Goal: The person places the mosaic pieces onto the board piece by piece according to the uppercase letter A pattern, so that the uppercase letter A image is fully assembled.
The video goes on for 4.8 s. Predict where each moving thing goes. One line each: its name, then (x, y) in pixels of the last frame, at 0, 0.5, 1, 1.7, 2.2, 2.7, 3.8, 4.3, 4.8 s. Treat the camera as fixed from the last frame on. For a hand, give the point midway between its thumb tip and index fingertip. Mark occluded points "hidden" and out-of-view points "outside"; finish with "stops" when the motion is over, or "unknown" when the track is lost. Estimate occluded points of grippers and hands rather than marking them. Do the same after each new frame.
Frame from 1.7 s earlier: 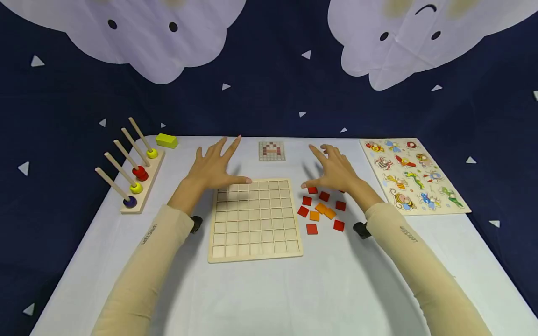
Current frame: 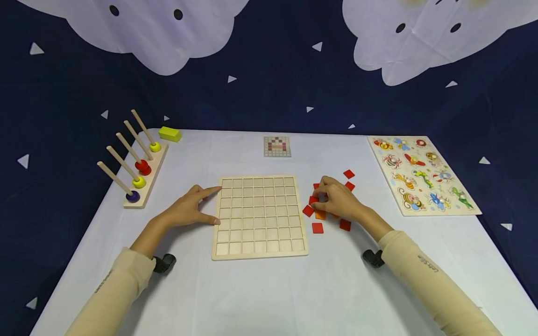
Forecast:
red square mosaic tile: (314, 200) (306, 199) (287, 196) (264, 185) (258, 181) stops
red square mosaic tile: (317, 187) hidden hidden hidden hidden hidden (319, 189) (318, 188) (304, 188)
right hand: (313, 203) (306, 201) (286, 198) (265, 187) (258, 183) (257, 184) (321, 191) (321, 191) (308, 191)

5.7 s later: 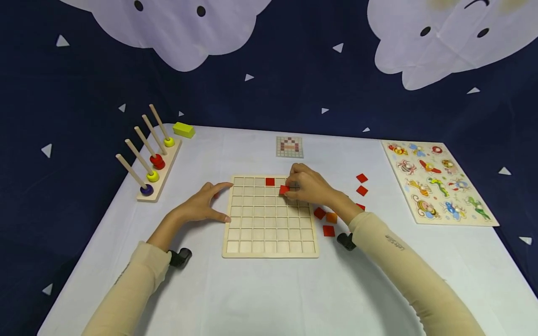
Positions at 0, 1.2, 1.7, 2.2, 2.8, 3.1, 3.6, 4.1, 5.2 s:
red square mosaic tile: (284, 190) (260, 190) stops
red square mosaic tile: (319, 213) (319, 213) (319, 213) (319, 213) (319, 213) (319, 212) (319, 211) (315, 206) (279, 204)
right hand: (287, 192) (263, 192) (261, 193) (279, 190) (315, 209) (324, 216) (324, 215) (319, 209) (283, 208)

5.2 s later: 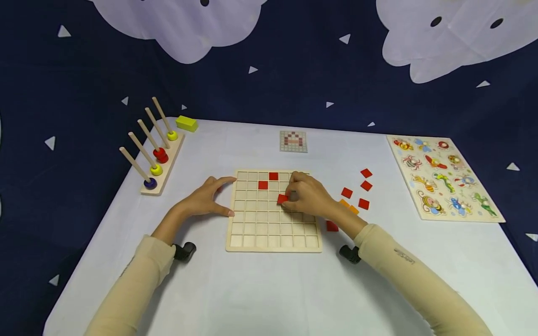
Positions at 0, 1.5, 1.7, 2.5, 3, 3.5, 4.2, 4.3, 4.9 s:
red square mosaic tile: (282, 200) (251, 194) stops
red square mosaic tile: (332, 226) (332, 226) (332, 226) (332, 226) (332, 226) (332, 227) (324, 223) (316, 222) (293, 221)
right hand: (286, 203) (255, 196) (254, 198) (306, 211) (334, 230) (335, 230) (326, 226) (319, 226) (295, 225)

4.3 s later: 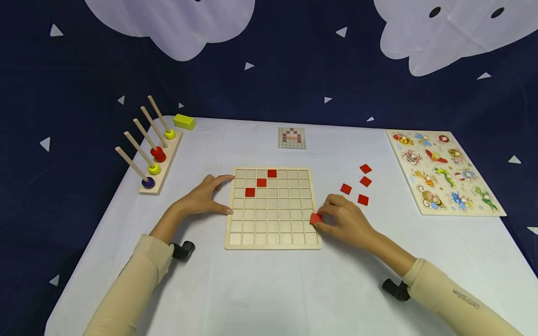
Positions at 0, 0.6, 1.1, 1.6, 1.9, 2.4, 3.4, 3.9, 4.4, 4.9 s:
red square mosaic tile: (315, 219) (292, 219) (277, 214) (257, 206) (253, 203) stops
red square mosaic tile: (360, 220) (360, 220) (360, 220) (360, 220) (360, 220) (360, 220) (360, 220) (361, 220) (359, 221) (330, 217)
right hand: (318, 223) (294, 222) (278, 216) (259, 208) (254, 205) (251, 207) (330, 216) (362, 221) (362, 223) (333, 220)

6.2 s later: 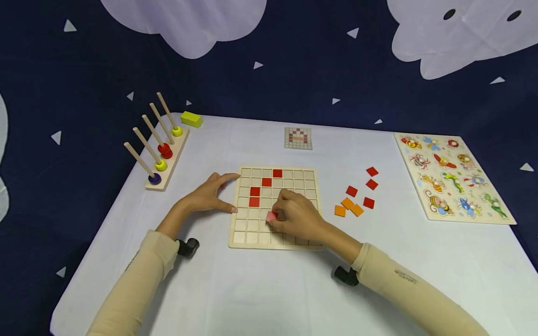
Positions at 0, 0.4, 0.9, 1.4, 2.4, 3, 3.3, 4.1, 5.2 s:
red square mosaic tile: (272, 217) (260, 214) (252, 213) stops
red square mosaic tile: (369, 203) (369, 203) (369, 203) (369, 203) hidden (369, 203) (368, 204) (319, 191) (288, 184)
right hand: (273, 219) (262, 216) (254, 217) (258, 213) (355, 206) (373, 207) (371, 207) (321, 193) (290, 187)

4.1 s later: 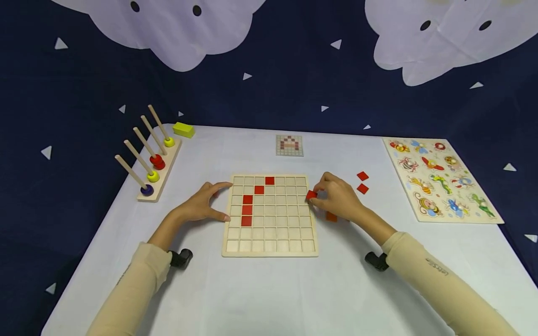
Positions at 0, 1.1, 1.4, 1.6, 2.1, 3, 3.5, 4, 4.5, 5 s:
red square mosaic tile: (311, 196) (280, 190) stops
red square mosaic tile: (343, 196) (343, 196) (343, 196) hidden hidden (331, 195) (305, 197) (294, 199) stops
right hand: (313, 198) (282, 193) (283, 192) (299, 189) (340, 193) (334, 196) (308, 199) (295, 201) (292, 200) (333, 189)

